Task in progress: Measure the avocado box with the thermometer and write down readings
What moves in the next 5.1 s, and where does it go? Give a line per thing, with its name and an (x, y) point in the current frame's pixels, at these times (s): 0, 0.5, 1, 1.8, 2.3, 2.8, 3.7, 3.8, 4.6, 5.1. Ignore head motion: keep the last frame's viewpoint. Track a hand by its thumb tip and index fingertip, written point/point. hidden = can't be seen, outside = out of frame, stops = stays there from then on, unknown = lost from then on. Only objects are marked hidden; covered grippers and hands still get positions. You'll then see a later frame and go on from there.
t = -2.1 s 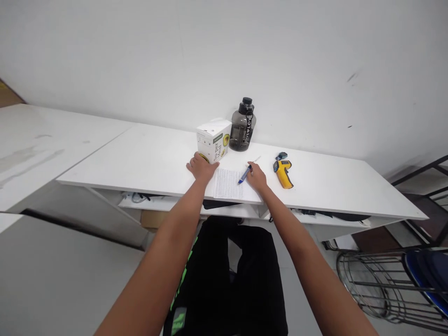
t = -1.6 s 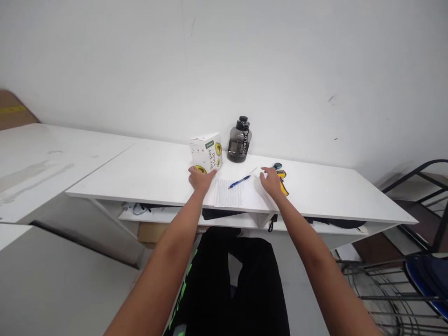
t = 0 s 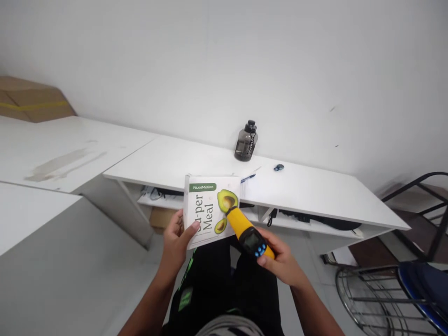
white avocado Super Meal box: (211, 210) (215, 213) (217, 218) (209, 229) (215, 181) (217, 157) stops
yellow infrared thermometer: (249, 235) (255, 233) (254, 240) (263, 267) (277, 214) (274, 216) (269, 220) (270, 220) (275, 182) (273, 182)
left hand: (198, 221)/(189, 209) (203, 232)/(189, 213) (204, 240)/(188, 217) (189, 256)/(177, 227) unknown
right hand: (256, 259)/(251, 231) (263, 259)/(253, 232) (264, 269)/(254, 238) (264, 291)/(260, 263) (271, 223)/(274, 216) (269, 224)/(272, 219) (266, 228)/(268, 224) (266, 228)/(268, 223) (272, 190)/(277, 184) (271, 191)/(276, 185)

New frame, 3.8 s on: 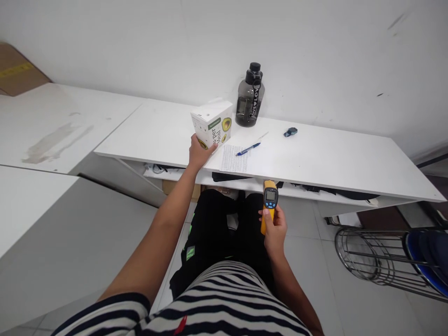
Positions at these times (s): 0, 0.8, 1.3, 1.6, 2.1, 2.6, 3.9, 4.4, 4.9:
yellow infrared thermometer: (270, 200) (282, 153) (279, 154) (279, 154) (280, 154) (280, 152) (278, 157) stops
blue ballpoint pen: (248, 149) (248, 149) (248, 149) (248, 149) (248, 149) (248, 149) (261, 151) stops
left hand: (216, 146)/(201, 134) (216, 146)/(201, 135) (216, 146)/(201, 134) (216, 146)/(201, 134) (216, 146)/(201, 134) (215, 144)/(199, 130) (215, 145)/(191, 126) stops
right hand: (265, 208)/(269, 200) (278, 162)/(285, 155) (277, 163)/(284, 156) (276, 162)/(285, 156) (276, 163)/(285, 156) (276, 160)/(285, 152) (253, 146)/(255, 154) stops

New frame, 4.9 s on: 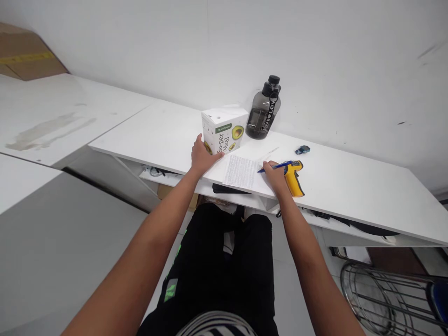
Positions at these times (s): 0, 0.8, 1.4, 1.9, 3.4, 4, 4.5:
blue ballpoint pen: (275, 166) (277, 166) (279, 168) (279, 167) (250, 157) stops
left hand: (223, 155)/(203, 132) (222, 155)/(204, 133) (222, 155)/(205, 136) (222, 154)/(209, 141) (224, 152)/(210, 144) (216, 142)/(205, 147) (218, 146)/(204, 148)
right hand: (266, 163)/(267, 170) (267, 162)/(270, 170) (271, 154)/(267, 166) (277, 152)/(265, 160) (261, 161)/(260, 156) (282, 176)/(296, 172) (284, 179)/(295, 174)

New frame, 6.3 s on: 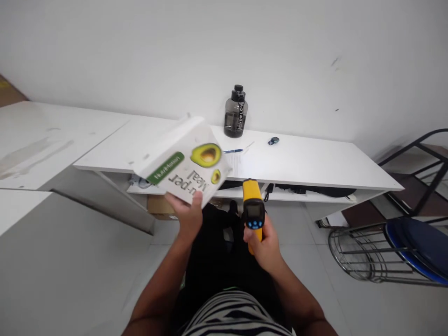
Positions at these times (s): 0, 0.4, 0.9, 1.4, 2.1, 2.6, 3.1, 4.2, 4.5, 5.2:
white avocado Super Meal box: (183, 163) (184, 136) (186, 133) (187, 134) stops
yellow infrared thermometer: hidden (275, 196) (264, 195) (274, 179) (263, 154) stops
blue ballpoint pen: (234, 150) (234, 150) (234, 150) (234, 150) (234, 150) (228, 142) hidden (249, 150) stops
left hand: (200, 188)/(179, 183) (195, 153)/(175, 148) (197, 156)/(176, 150) (197, 156)/(174, 149) (200, 153)/(176, 146) stops

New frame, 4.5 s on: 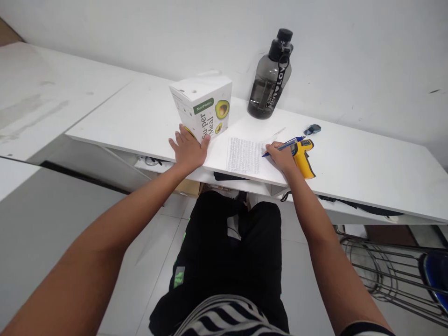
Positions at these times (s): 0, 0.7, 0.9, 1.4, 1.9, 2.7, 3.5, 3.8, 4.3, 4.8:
white avocado Super Meal box: (202, 106) (203, 107) (202, 106) (202, 106) (203, 107) (202, 111) (195, 111) (188, 127) (213, 171) (219, 181)
yellow infrared thermometer: (303, 157) (303, 157) (303, 157) (303, 157) (303, 157) (303, 157) (305, 153) (331, 220) (308, 331) outside
blue ballpoint pen: (282, 147) (281, 148) (281, 148) (279, 147) (278, 153) (325, 225) stops
left hand: (208, 136)/(184, 125) (208, 135)/(184, 125) (208, 135)/(185, 125) (209, 136)/(185, 125) (208, 138)/(187, 125) (208, 142)/(184, 132) (207, 140)/(183, 131) (197, 150)/(181, 151) (227, 217)/(202, 199) (232, 234)/(203, 210)
right hand: (266, 146)/(270, 154) (266, 145)/(271, 153) (267, 145)/(272, 153) (267, 146)/(271, 154) (270, 137)/(267, 146) (286, 141)/(287, 135) (293, 158)/(303, 152) (300, 199)/(291, 193) (287, 301)/(264, 270) (297, 330)/(265, 289)

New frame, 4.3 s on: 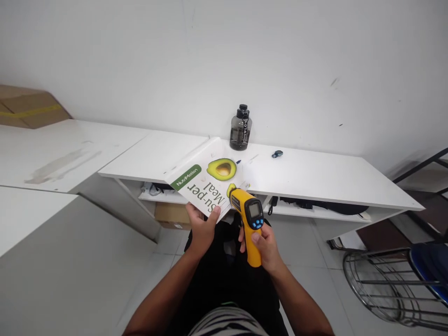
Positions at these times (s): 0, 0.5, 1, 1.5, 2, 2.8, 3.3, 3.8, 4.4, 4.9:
white avocado Super Meal box: (206, 177) (211, 183) (211, 185) (211, 185) (208, 181) (196, 183) (198, 184) (198, 184) (197, 184) (192, 154)
yellow infrared thermometer: (249, 220) (254, 226) (255, 227) (256, 232) (255, 225) (265, 214) (263, 214) (266, 216) (266, 214) (274, 199)
left hand: (217, 205)/(200, 199) (221, 214)/(201, 205) (221, 216)/(202, 205) (221, 218)/(202, 204) (214, 207)/(195, 200) (205, 207)/(185, 203) (205, 208)/(186, 203) (205, 208)/(186, 203) (204, 208)/(186, 203) (200, 171)/(179, 167)
right hand: (251, 233)/(243, 233) (256, 245)/(243, 243) (257, 248)/(244, 247) (256, 253)/(243, 253) (250, 237)/(246, 238) (256, 220)/(258, 222) (254, 220)/(256, 223) (257, 223)/(259, 223) (257, 220)/(258, 221) (264, 204)/(272, 197)

